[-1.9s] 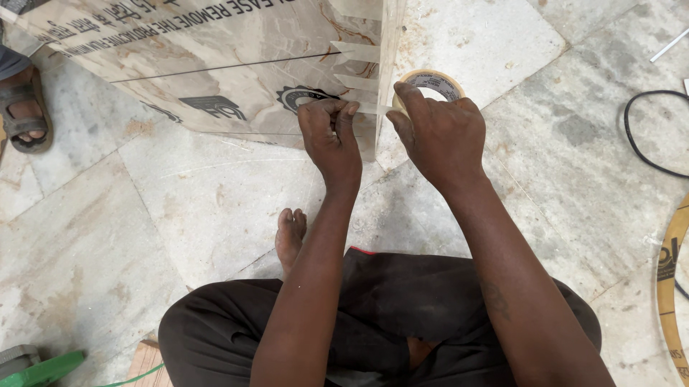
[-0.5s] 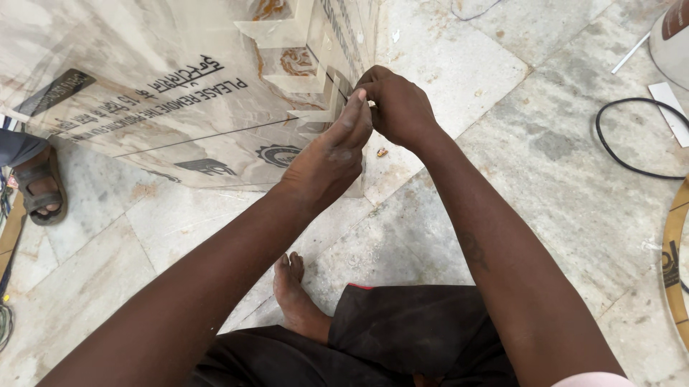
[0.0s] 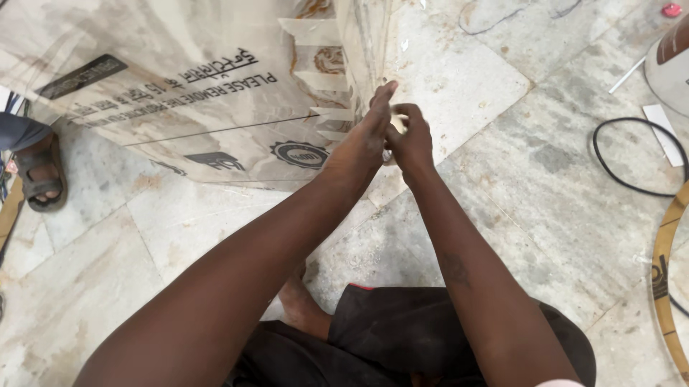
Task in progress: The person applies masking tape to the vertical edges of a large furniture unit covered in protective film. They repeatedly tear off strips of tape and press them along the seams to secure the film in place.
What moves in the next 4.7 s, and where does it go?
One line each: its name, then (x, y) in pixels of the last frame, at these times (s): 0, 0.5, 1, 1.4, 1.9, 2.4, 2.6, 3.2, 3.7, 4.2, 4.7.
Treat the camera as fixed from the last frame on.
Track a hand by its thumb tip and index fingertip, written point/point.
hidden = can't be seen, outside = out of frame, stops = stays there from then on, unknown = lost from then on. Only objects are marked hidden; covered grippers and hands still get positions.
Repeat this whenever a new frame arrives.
roll of masking tape: (392, 140) (380, 131) (373, 137) (378, 146) (374, 206) (375, 199) (385, 176) (389, 159) (397, 145) (388, 137) (387, 151)
left hand: (351, 161)/(373, 122) (346, 170)/(293, 160) (324, 156)/(293, 162) (336, 162)/(297, 166) (356, 204)/(348, 192) (345, 188)/(338, 192) (340, 179)/(333, 183) (335, 170)/(331, 177) (338, 166)/(314, 174) (357, 182)/(362, 156) (361, 163)/(361, 131)
right hand: (384, 126)/(396, 114) (361, 136)/(387, 117) (353, 150)/(379, 119) (369, 143)/(379, 132) (366, 205)/(361, 188) (363, 204)/(369, 166) (360, 193)/(366, 165) (360, 177)/(367, 158) (365, 165)/(370, 147) (370, 143)/(376, 133) (373, 131)/(372, 129)

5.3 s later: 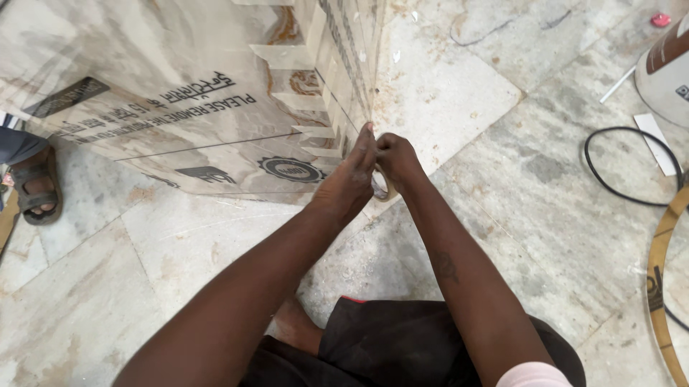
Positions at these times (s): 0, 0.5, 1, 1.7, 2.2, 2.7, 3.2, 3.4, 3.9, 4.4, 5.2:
roll of masking tape: (382, 183) (384, 162) (371, 154) (371, 155) (375, 162) (379, 178) (378, 181) stops
left hand: (349, 191)/(350, 162) (373, 213)/(347, 195) (351, 191)/(302, 191) (343, 193)/(304, 186) (347, 190)/(313, 191) (335, 194)/(317, 186) (334, 191)/(318, 187) (335, 191)/(317, 187) (328, 190)/(322, 189) (325, 191)/(320, 193) (358, 210)/(345, 216)
right hand: (374, 149)/(373, 150) (368, 170)/(393, 144) (348, 180)/(377, 132) (353, 171)/(375, 132) (354, 177)/(376, 140) (365, 183)/(386, 158) (360, 186)/(384, 163) stops

